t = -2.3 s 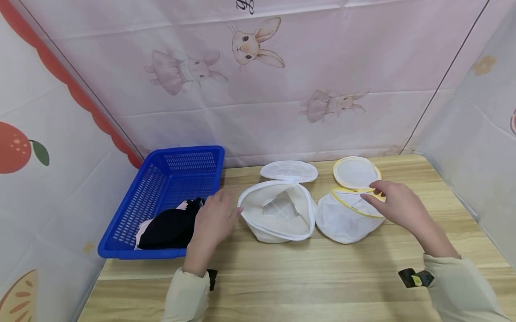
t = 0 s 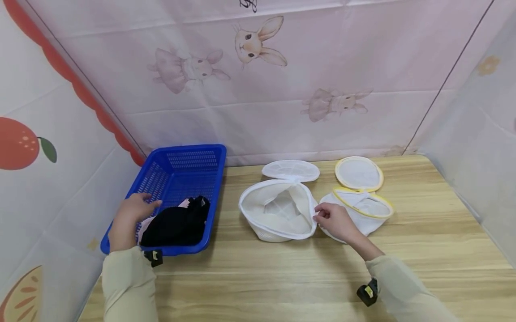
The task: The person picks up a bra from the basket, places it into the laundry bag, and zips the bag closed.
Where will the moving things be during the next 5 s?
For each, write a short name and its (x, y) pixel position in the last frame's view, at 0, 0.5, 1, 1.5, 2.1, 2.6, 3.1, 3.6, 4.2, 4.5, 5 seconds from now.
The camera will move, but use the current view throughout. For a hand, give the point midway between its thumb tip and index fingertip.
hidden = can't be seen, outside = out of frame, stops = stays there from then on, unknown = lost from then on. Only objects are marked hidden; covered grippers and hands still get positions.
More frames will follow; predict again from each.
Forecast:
black bra: (176, 224) (176, 224) (176, 224) (178, 223) (182, 220) (182, 217) (183, 215) (184, 214) (185, 218) (184, 218) (187, 206)
left hand: (152, 200) (148, 213) (144, 225) (144, 225) (151, 218) (153, 217) (152, 218) (153, 218) (157, 222) (156, 222) (156, 213)
right hand: (311, 215) (310, 214) (311, 213) (311, 212) (311, 213) (311, 213) (311, 213) (310, 213) (311, 212) (311, 212) (312, 203)

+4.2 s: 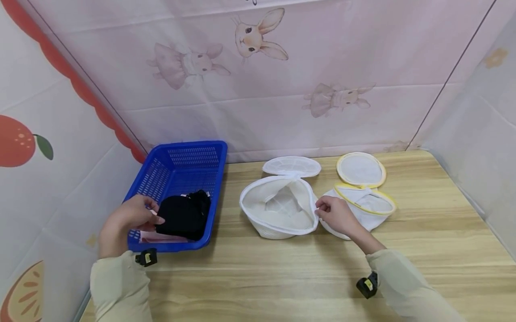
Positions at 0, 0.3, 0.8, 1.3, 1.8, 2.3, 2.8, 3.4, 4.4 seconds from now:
black bra: (183, 216) (183, 215) (183, 205) (183, 185) (198, 175) (232, 179) (266, 195) (278, 202) (279, 203)
left hand: (157, 219) (157, 219) (156, 210) (157, 192) (171, 185) (204, 188) (236, 197) (249, 199) (255, 195)
right hand: (313, 209) (312, 208) (313, 199) (317, 193) (317, 194) (317, 195) (317, 195) (315, 196) (311, 193)

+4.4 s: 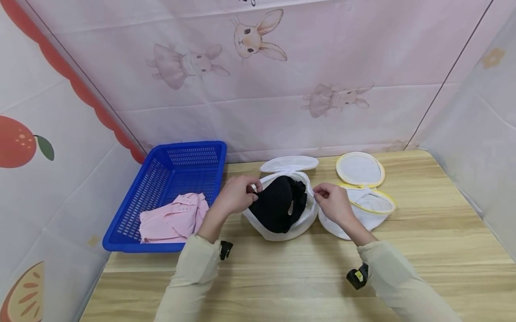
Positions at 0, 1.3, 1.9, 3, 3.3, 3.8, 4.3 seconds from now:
black bra: (279, 203) (289, 201) (289, 204) (289, 197) stops
left hand: (254, 194) (283, 187) (289, 185) (263, 180) (245, 191) (246, 193) (243, 180)
right hand: (311, 193) (297, 196) (297, 198) (299, 198) (299, 198) (300, 195) (307, 189)

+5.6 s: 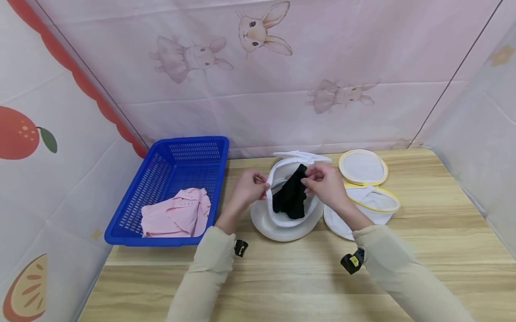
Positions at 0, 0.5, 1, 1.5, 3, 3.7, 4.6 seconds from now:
black bra: (291, 194) (288, 197) (288, 203) (288, 204) (293, 191) stops
left hand: (264, 185) (271, 186) (272, 186) (273, 186) (265, 181) (241, 180) (240, 186)
right hand: (300, 179) (284, 183) (277, 186) (275, 184) (307, 201) (321, 193) (323, 192)

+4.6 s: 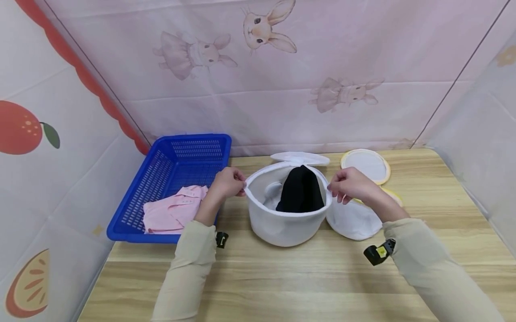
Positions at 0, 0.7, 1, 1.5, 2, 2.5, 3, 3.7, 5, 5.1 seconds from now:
black bra: (301, 191) (301, 191) (301, 191) (300, 191) (299, 192) (289, 195) (287, 206) (284, 205) (275, 194) (275, 194)
left hand: (242, 184) (243, 181) (247, 182) (251, 182) (253, 183) (260, 183) (263, 184) (260, 185) (250, 190) (248, 189)
right hand: (326, 191) (326, 178) (325, 174) (309, 180) (311, 176) (291, 180) (270, 196) (264, 200) (304, 174) (310, 171)

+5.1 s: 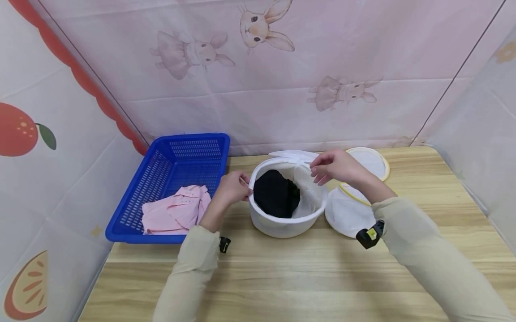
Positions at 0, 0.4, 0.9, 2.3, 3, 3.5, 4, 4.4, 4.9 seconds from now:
right hand: (309, 170) (326, 164) (325, 167) (319, 171) (323, 160) (329, 153) (325, 154) (324, 152) (321, 147)

